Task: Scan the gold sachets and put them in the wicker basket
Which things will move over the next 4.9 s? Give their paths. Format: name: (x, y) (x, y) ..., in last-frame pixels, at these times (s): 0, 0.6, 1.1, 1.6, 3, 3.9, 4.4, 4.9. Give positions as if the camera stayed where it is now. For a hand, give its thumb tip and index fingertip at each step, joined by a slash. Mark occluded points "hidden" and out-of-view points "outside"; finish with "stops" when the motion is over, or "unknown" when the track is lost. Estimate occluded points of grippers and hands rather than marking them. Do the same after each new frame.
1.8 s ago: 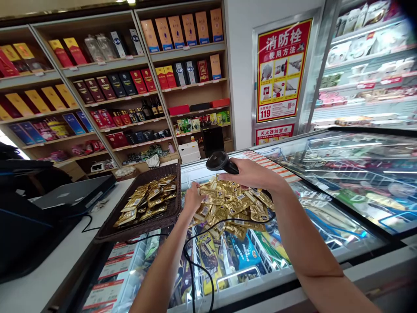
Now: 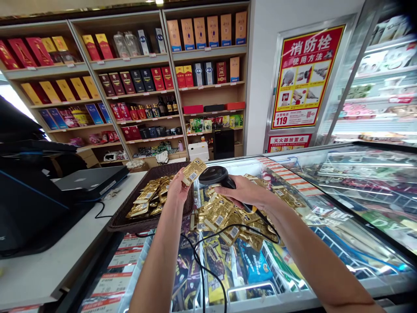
black barcode scanner: (219, 177) (221, 175) (226, 175) (234, 171) (227, 170) (222, 175) (221, 176) (219, 179)
gold sachet: (194, 171) (174, 179) hidden hidden hidden hidden hidden hidden
gold sachet: hidden hidden hidden (215, 216) (197, 170) (199, 170) (197, 172) (162, 184)
left hand: (183, 171)/(185, 168) (165, 180)/(165, 175) (191, 177)/(189, 175) (218, 222)/(213, 209) (189, 172)/(191, 169) (190, 172)/(193, 168) (189, 175)/(192, 170) (163, 179)/(163, 176)
right hand: (212, 190)/(228, 195) (217, 189)/(228, 192) (222, 190)/(231, 189) (230, 185)/(239, 184) (222, 182)/(237, 191) (218, 189)/(232, 194) (217, 192)/(231, 193) (214, 194)/(228, 196)

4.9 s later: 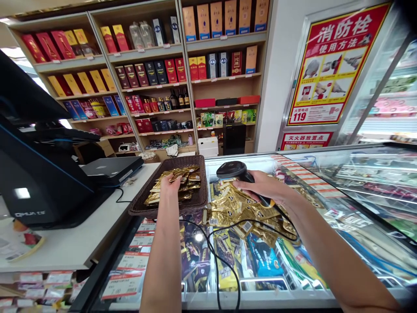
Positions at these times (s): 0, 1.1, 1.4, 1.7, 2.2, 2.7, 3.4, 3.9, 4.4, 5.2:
black barcode scanner: (237, 172) (270, 157) (270, 153) (261, 159) (243, 169) (241, 166) (238, 169) (239, 169) (253, 178) (261, 166)
gold sachet: hidden (247, 183) (244, 186) (231, 181) (210, 165) (208, 163) (209, 161) (189, 172) hidden hidden
left hand: (177, 170)/(177, 167) (250, 191)/(249, 180) (242, 187)/(241, 182) (228, 175)/(228, 178) (203, 162)/(199, 164) (201, 162)/(198, 165) (201, 161)/(199, 164) (186, 167)/(187, 168) (228, 175)/(228, 177) (233, 185)/(228, 185)
right hand: (232, 186)/(245, 189) (266, 171)/(275, 169) (265, 167)/(273, 166) (257, 173)/(265, 172) (241, 183)/(246, 183) (236, 180)/(246, 184) (232, 184)/(243, 187) (234, 183)/(249, 188) (254, 193)/(260, 191) (263, 183)/(267, 183)

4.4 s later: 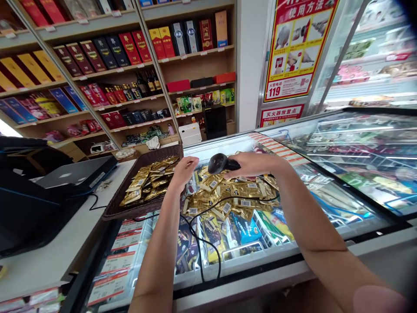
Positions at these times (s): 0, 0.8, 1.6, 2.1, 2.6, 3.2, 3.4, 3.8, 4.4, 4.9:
black barcode scanner: (222, 163) (227, 150) (216, 152) (216, 153) (214, 156) (219, 156) (224, 152) (228, 148) (225, 149) (223, 141)
gold sachet: hidden (207, 171) (186, 153) (181, 155) (167, 167) (151, 182) stops
gold sachet: hidden hidden hidden hidden hidden hidden hidden (208, 175) (193, 157) (189, 151)
left hand: (202, 163)/(203, 165) (209, 172)/(206, 173) (183, 154)/(186, 158) (179, 155)/(182, 160) unknown
right hand: (223, 178)/(230, 174) (228, 168)/(235, 166) (216, 171)/(225, 170) (215, 172)/(224, 172) (213, 173)/(224, 173) (217, 173)/(227, 169) (222, 170)/(230, 164) (227, 164)/(234, 161) (222, 165)/(229, 162) (218, 158)/(229, 159)

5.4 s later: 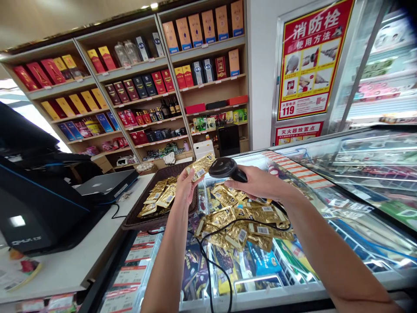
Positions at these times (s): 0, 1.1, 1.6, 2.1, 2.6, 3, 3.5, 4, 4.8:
black barcode scanner: (227, 170) (227, 170) (245, 162) (263, 146) (252, 150) (234, 160) (228, 167) stops
gold sachet: (202, 166) (182, 170) hidden hidden hidden hidden hidden hidden hidden
gold sachet: hidden hidden hidden (242, 180) (223, 173) (201, 169) (195, 172) (195, 172) (171, 197)
left hand: (197, 169)/(194, 174) (179, 174)/(177, 170) (171, 173)/(175, 171) (247, 182)/(238, 182) (218, 179)/(216, 173) (199, 176)/(197, 170) (194, 177)/(191, 174) (194, 177)/(192, 174) (170, 198)/(171, 194)
right hand: (225, 185)/(233, 183) (224, 186)/(234, 188) (242, 176)/(253, 176) (259, 161)/(267, 163) (246, 166)/(256, 166) (229, 175)/(242, 180) (224, 181)/(234, 184) (224, 181)/(233, 184) (224, 184)/(237, 187)

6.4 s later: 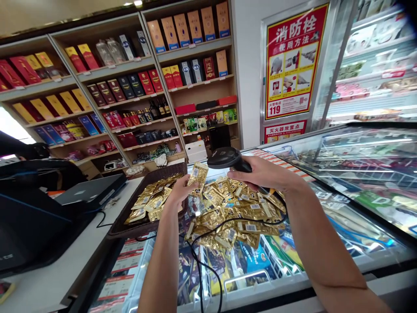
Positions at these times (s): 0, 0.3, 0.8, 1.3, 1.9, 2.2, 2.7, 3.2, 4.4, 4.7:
black barcode scanner: (229, 160) (221, 170) (219, 172) (217, 174) (217, 177) (217, 178) (222, 176) (229, 167) (218, 162) (216, 165)
gold sachet: (197, 177) (187, 178) (186, 177) (184, 177) (173, 184) (154, 190) (163, 200) (173, 202) hidden hidden
gold sachet: hidden hidden hidden hidden hidden hidden hidden (215, 198) (187, 166) (188, 165)
left hand: (201, 184)/(198, 182) (197, 183)/(196, 180) (197, 183)/(196, 179) (196, 183)/(196, 179) (187, 186)/(188, 182) (164, 195)/(165, 190) (172, 201)/(172, 195) (225, 200)/(212, 190) (183, 173)/(181, 170) (184, 173)/(182, 169)
right hand: (227, 178)/(236, 176) (219, 190)/(227, 184) (217, 193)/(225, 187) (215, 192)/(223, 188) (214, 194)/(221, 190) (216, 197)/(225, 195) (220, 194)/(231, 191) (228, 184)/(237, 179) (212, 176)/(226, 180) (212, 179)/(225, 183)

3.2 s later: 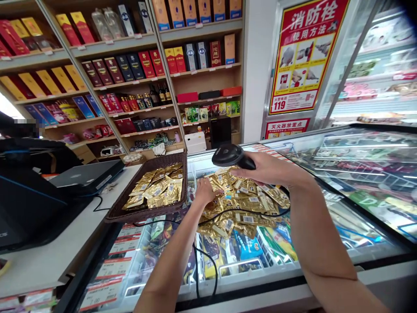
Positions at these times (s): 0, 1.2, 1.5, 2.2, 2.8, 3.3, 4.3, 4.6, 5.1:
black barcode scanner: (233, 157) (222, 152) (220, 155) (219, 157) (219, 160) (228, 157) (241, 158) (236, 144) (222, 152)
gold sachet: (214, 189) (188, 155) (189, 154) (190, 153) (178, 162) (156, 176) hidden hidden hidden
gold sachet: hidden hidden hidden hidden hidden hidden (206, 174) (208, 164) (188, 159)
left hand: (223, 191)/(211, 181) (183, 162)/(181, 159) (184, 162)/(182, 158) (182, 162)/(182, 159) (172, 169)/(172, 163) (152, 173)/(151, 170) (206, 180)/(202, 175) (207, 169)/(201, 166) (191, 166)/(187, 162)
right hand: (231, 174)/(240, 171) (216, 165)/(229, 171) (215, 168)/(227, 174) (215, 173)/(226, 177) (214, 174)/(226, 178) (223, 173)/(235, 172) (242, 177)/(245, 168) (231, 162)/(241, 165) (217, 167)/(228, 171)

